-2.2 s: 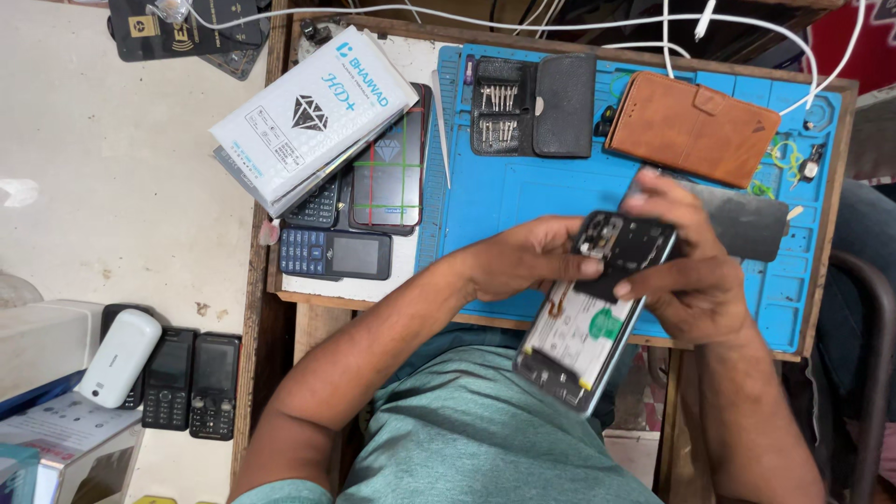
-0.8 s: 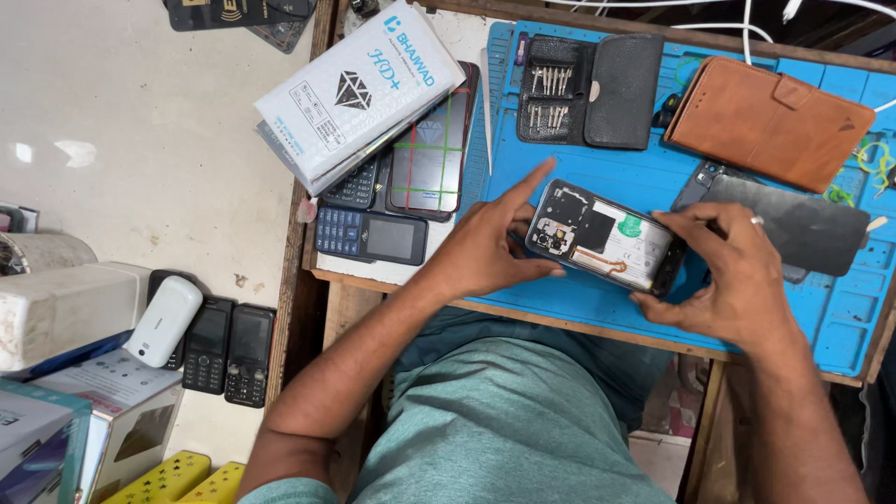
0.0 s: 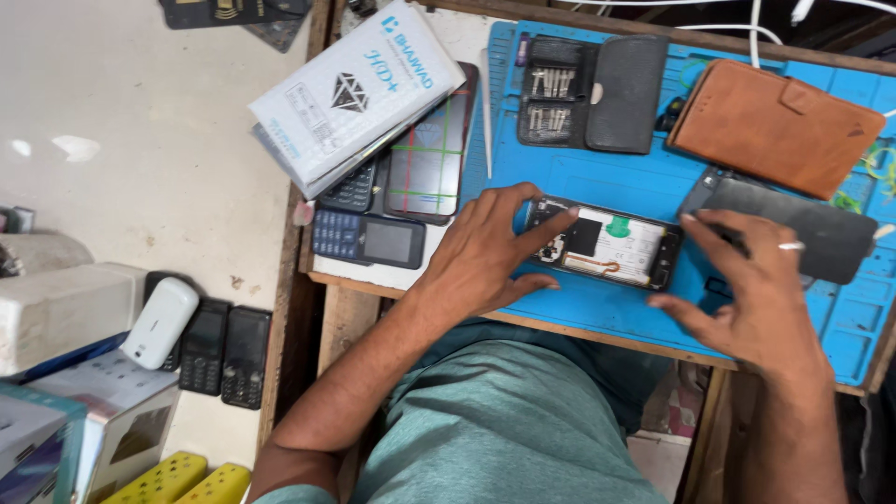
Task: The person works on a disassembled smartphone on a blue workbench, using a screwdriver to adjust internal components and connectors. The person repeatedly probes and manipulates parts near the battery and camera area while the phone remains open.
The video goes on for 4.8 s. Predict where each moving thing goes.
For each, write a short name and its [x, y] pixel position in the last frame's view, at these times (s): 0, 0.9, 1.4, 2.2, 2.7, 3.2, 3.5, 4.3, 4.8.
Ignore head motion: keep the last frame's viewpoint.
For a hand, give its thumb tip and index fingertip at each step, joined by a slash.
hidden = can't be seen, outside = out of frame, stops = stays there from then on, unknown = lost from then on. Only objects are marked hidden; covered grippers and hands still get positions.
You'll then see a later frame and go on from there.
black phone-sized sheet: [798, 234] [767, 278] outside outside outside outside [886, 275] outside outside
metal tweezers: hidden [776, 226] [776, 226] [798, 248] [845, 298] [842, 308] stops
brown leather wallet phone case: [776, 129] [776, 129] [776, 129] [776, 129] [776, 129] [776, 129] [776, 147] [583, 65] [594, 60]
white BHAIWAD screen protector pack: [356, 92] [356, 92] [356, 92] [356, 92] [356, 92] [356, 92] [356, 92] [357, 104] [381, 109]
small white square part: hidden hidden hidden hidden [728, 218] [728, 218] [728, 218] [746, 240] [758, 254]
left hand: [550, 290]/[572, 213] [681, 236]/[715, 202] [691, 244]/[724, 210] [710, 224]/[700, 224] [715, 275]/[712, 274] [720, 202]/[780, 159] [700, 171]/[785, 73] [516, 128]/[518, 13] [602, 155]/[642, 69]
right hand: [657, 300]/[690, 221] [773, 333]/[829, 276] outside outside outside/[895, 302] [830, 306]/outside [803, 303]/[855, 315] [722, 217]/[729, 217] [769, 255]/[772, 256]

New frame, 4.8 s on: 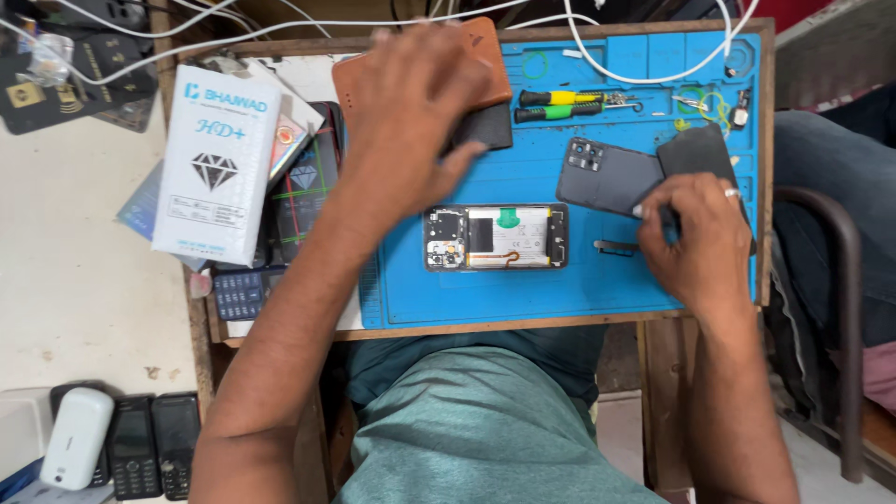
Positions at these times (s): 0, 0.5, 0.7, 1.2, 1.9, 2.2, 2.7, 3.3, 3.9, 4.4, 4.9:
black phone-sized sheet: [703, 175] [703, 175] [703, 175] [747, 195] [800, 256] stops
metal tweezers: [619, 246] [619, 246] [639, 262] stops
yellow and black screwdriver: [564, 98] [564, 98] [564, 98] [564, 98] [600, 80] [581, 70] [576, 63] [543, 90] [539, 95] [496, 95] [668, 151]
green and black screwdriver: [559, 112] [559, 112] [559, 112] [559, 112] [559, 112] [559, 112] [577, 111] [577, 114] stops
small white square part: [638, 211] [643, 236] [645, 246] [650, 272] stops
left hand: [475, 157]/[477, 75] [565, 156]/[577, 89] [561, 144]/[563, 87] [557, 107]/[549, 90] [572, 91]/[566, 78] [554, 88]/[549, 74] [547, 78]/[541, 68] [512, 108]/[505, 98] [511, 113]/[506, 102] [472, 118]/[463, 106] [624, 201]/[627, 154]
right hand: [649, 210]/[650, 210] [632, 254]/[635, 234] [631, 262]/[633, 251] [700, 216]/[720, 189] [680, 129]/[732, 80] [652, 100]/[688, 62] [637, 91]/[662, 69] [634, 100]/[646, 85] [691, 85]/[694, 93] [616, 63]/[619, 52] [689, 136]/[702, 126]

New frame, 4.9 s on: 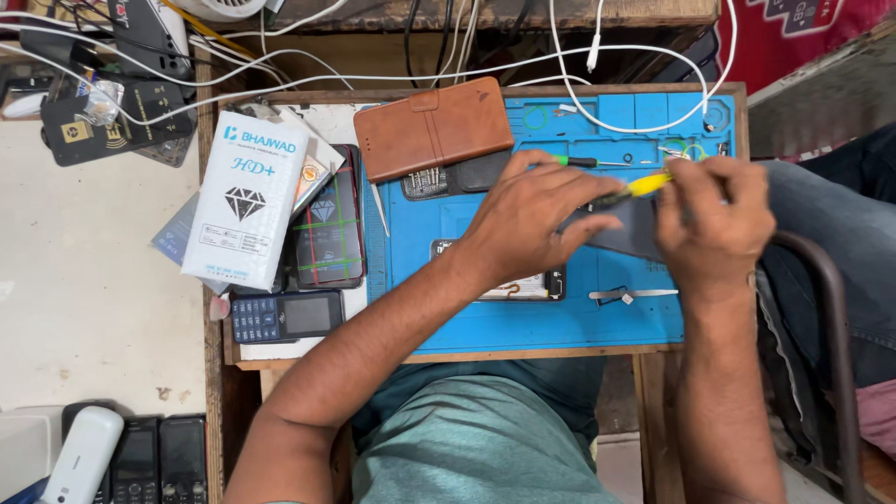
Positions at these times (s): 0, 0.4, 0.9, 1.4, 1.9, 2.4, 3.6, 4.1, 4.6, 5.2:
yellow and black screwdriver: [647, 185] [724, 189] [714, 188] [719, 200] [649, 269] [640, 272] [642, 266] [638, 266] [634, 264] [578, 250]
left hand: [609, 228]/[611, 187] [554, 148]/[561, 146] [563, 158]/[561, 141] [548, 193]/[547, 166] [534, 268]/[525, 241] [532, 261]/[526, 250] [536, 262]/[531, 253] [535, 261]/[531, 252] [533, 264]/[530, 255] [458, 328]/[441, 277]
right hand: [665, 173]/[676, 164] [691, 182]/[704, 179] [684, 179]/[693, 178] [681, 190]/[696, 187] [602, 261]/[624, 254] [593, 262]/[614, 258] [594, 256]/[617, 251] [594, 260]/[615, 251] [586, 261]/[611, 250] [558, 283]/[628, 238]

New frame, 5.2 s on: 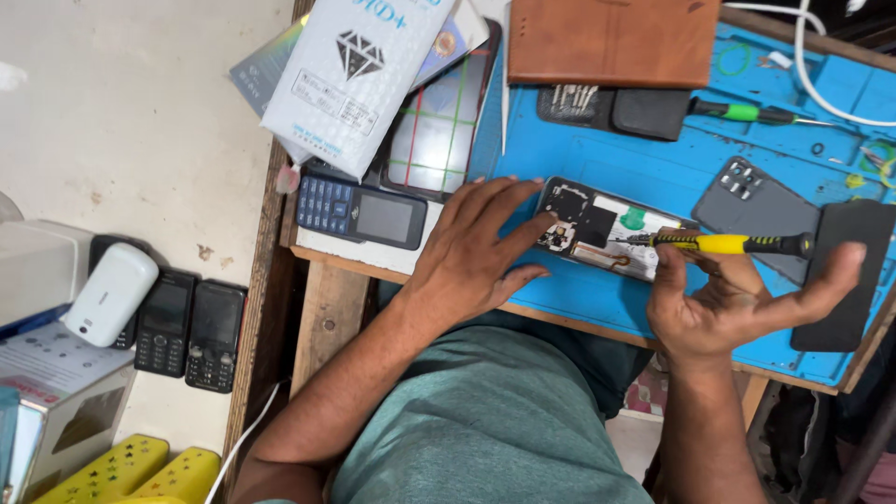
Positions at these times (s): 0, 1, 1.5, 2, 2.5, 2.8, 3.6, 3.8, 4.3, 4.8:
yellow and black screwdriver: [720, 244] [626, 253] [592, 248] [588, 245] [586, 246] [584, 238] [575, 255] [585, 248] [881, 256] outside
left hand: [543, 280]/[552, 218] [538, 276]/[542, 217] [536, 274]/[548, 200] [538, 269]/[543, 185] [539, 271]/[540, 179] [542, 272]/[533, 172] [543, 272]/[537, 175] [541, 274]/[540, 179] [539, 284]/[551, 218] [573, 290]/[591, 221]
right hand: [676, 271]/[808, 256] [589, 251]/[693, 253] [569, 274]/[630, 253] [558, 262]/[614, 242] [557, 270]/[611, 233] [553, 262]/[623, 233] [561, 282]/[616, 247] [557, 269]/[633, 237] [849, 250]/outside [890, 227]/outside

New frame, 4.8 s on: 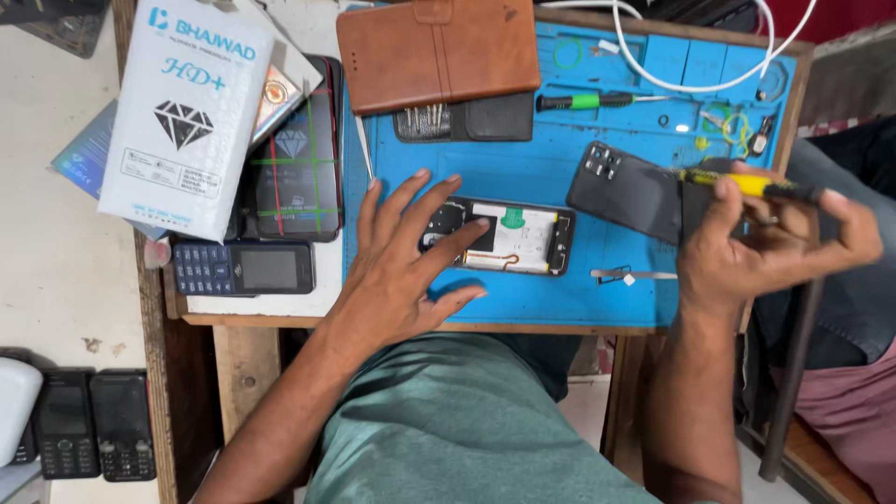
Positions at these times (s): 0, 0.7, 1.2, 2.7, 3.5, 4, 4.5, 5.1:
yellow and black screwdriver: [746, 185] [719, 148] [727, 210] [714, 231] [710, 231] [693, 240] stops
left hand: [480, 300]/[477, 233] [495, 297]/[498, 238] [610, 248]/[606, 192] [589, 226]/[581, 213] [590, 229]/[577, 213] [587, 226]/[576, 212] [584, 227]/[575, 215] [586, 230]/[571, 222]
right hand: [727, 180]/[813, 206] [699, 149]/[780, 156] [728, 213]/[791, 215] [701, 227]/[783, 244] [700, 224]/[781, 240] [677, 239]/[762, 258] [676, 240]/[764, 257] [682, 236]/[765, 254]

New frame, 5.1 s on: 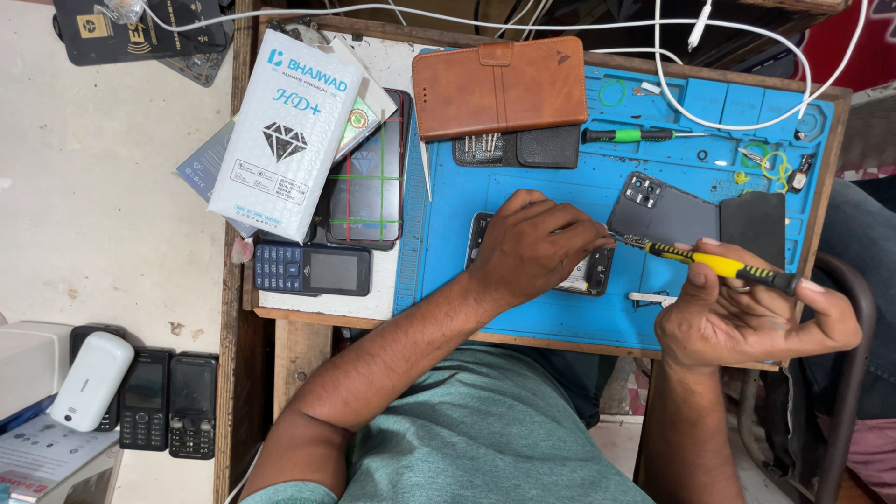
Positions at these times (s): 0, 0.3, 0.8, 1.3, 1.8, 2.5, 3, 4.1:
yellow and black screwdriver: [717, 263] [722, 262] [726, 263] [733, 263] [651, 291] [533, 298] [497, 303] [508, 280]
left hand: [608, 249]/[593, 241] [609, 250]/[599, 241] [610, 251]/[604, 239] [613, 253]/[606, 240] [474, 224]/[467, 218] [436, 269]/[429, 258] [435, 267]/[429, 253] [465, 202]/[475, 191]
right hand: [702, 258]/[789, 280] [711, 256]/[795, 277] [716, 258]/[802, 280] [720, 257]/[806, 280] [642, 289]/[734, 298] [520, 306]/[578, 299] [489, 334]/[537, 311] [507, 293]/[541, 267]

